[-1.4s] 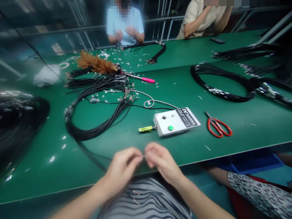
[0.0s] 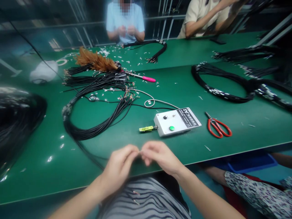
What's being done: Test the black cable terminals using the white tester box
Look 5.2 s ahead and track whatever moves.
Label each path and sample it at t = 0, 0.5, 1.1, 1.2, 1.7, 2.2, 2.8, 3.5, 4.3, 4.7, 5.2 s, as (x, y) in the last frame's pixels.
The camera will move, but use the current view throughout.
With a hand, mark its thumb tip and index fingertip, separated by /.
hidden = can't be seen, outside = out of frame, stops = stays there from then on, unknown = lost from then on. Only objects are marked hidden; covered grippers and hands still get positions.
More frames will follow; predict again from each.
black cable with metal terminal: (107, 159) (109, 159) (109, 159) (109, 159) (108, 159) (107, 160) (106, 161) (108, 161) (111, 154) (108, 150) (110, 148)
left hand: (136, 152)/(140, 158) (135, 152)/(139, 159) (136, 155)/(140, 159) (135, 156)/(140, 160) (135, 159)/(140, 166) (134, 154)/(138, 158) (131, 148)/(135, 151) (138, 146)/(137, 147) (137, 147)/(142, 149) (136, 132)/(137, 135) (137, 130)/(139, 133)
right hand: (142, 151)/(142, 155) (141, 153)/(140, 156) (142, 157)/(144, 159) (143, 158)/(144, 160) (144, 164)/(143, 167) (142, 160)/(140, 156) (136, 147)/(137, 149) (140, 148)/(142, 153) (146, 143)/(144, 146) (149, 129)/(148, 125) (150, 126)/(149, 127)

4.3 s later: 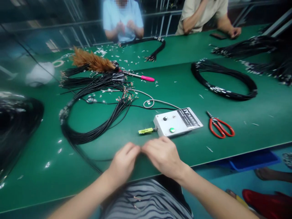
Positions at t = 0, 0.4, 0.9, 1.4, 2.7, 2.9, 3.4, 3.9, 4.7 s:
black cable with metal terminal: (109, 160) (105, 156) (107, 154) (109, 153) (111, 142) stops
black cable with metal terminal: hidden hidden hidden hidden (103, 172) (102, 171) (104, 161) (104, 160) (102, 160)
left hand: (136, 151)/(141, 153) (135, 135)/(136, 138) (136, 132)/(138, 136) (137, 132)/(139, 136) (137, 198)/(133, 196) (138, 181)/(139, 187) (139, 158)/(140, 164) (138, 154)/(138, 158) (136, 150)/(136, 153)
right hand: (146, 147)/(144, 149) (149, 131)/(147, 127) (150, 128)/(148, 129) (171, 132)/(168, 130) (168, 153)/(162, 151) (161, 158)/(156, 157) (145, 154)/(145, 160) (140, 155)/(141, 154) (151, 155)/(151, 161)

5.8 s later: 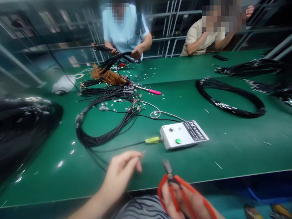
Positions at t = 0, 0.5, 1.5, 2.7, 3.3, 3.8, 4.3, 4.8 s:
red-handled scissors: (178, 189) (159, 181) (234, 147) stops
black cable with metal terminal: (106, 163) (105, 164) (112, 162) (113, 166) (113, 165) (113, 162) (115, 159) (117, 156)
left hand: (139, 157)/(143, 157) (138, 158)/(141, 158) (145, 157)/(146, 160) (146, 157)/(145, 158) (144, 153)/(143, 158) (142, 148)/(144, 152) (144, 142)/(144, 146) (144, 140)/(145, 144)
right hand: (180, 190)/(157, 195) (159, 169)/(150, 196) (220, 147)/(221, 143) (145, 158)/(147, 165) (149, 159)/(149, 153) (154, 146)/(152, 142) (156, 138)/(154, 138) (155, 138)/(154, 140)

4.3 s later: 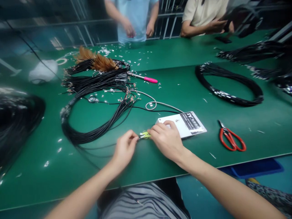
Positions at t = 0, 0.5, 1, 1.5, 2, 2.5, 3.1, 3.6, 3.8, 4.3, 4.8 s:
black cable with metal terminal: (109, 145) (109, 145) (109, 145) (109, 145) (105, 147) (127, 158) (103, 99) hidden hidden hidden hidden
black cable with metal terminal: (107, 156) (108, 154) (109, 154) (110, 155) (101, 158) (130, 160) (99, 102) hidden hidden hidden hidden
black cable with metal terminal: hidden hidden hidden hidden hidden hidden (107, 175) (101, 165) (103, 164) (104, 162) (104, 161)
left hand: (138, 137)/(138, 141) (139, 135)/(139, 139) (139, 135)/(140, 138) (138, 135)/(139, 138) (131, 137)/(130, 129) (122, 158)/(123, 160) (108, 101)/(107, 99) (134, 185)/(137, 193) (136, 174)/(139, 179) (144, 163)/(146, 169) (143, 159)/(145, 164)
right hand: (151, 132)/(149, 132) (151, 131)/(150, 133) (152, 135)/(150, 130) (180, 146)/(178, 147) (174, 154)/(173, 155) (169, 158)/(165, 156) (171, 158)/(166, 156) (165, 162)/(161, 160) (153, 171)/(150, 177) (149, 160)/(148, 160) (150, 157)/(147, 158)

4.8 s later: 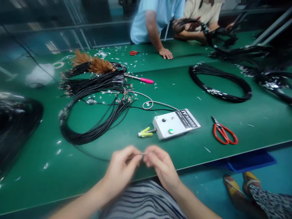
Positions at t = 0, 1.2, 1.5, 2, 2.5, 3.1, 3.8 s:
black cable with metal terminal: (104, 159) (104, 159) (103, 159) (143, 153) (144, 154) (101, 160) (106, 155)
left hand: (141, 155)/(143, 160) (139, 153)/(143, 147) (142, 154)/(146, 154) unknown
right hand: (147, 152)/(145, 154) (142, 152)/(143, 158) (141, 152)/(142, 158) (143, 153)/(147, 156) (144, 160)/(147, 154) (147, 134)/(146, 130) (146, 130)/(149, 133)

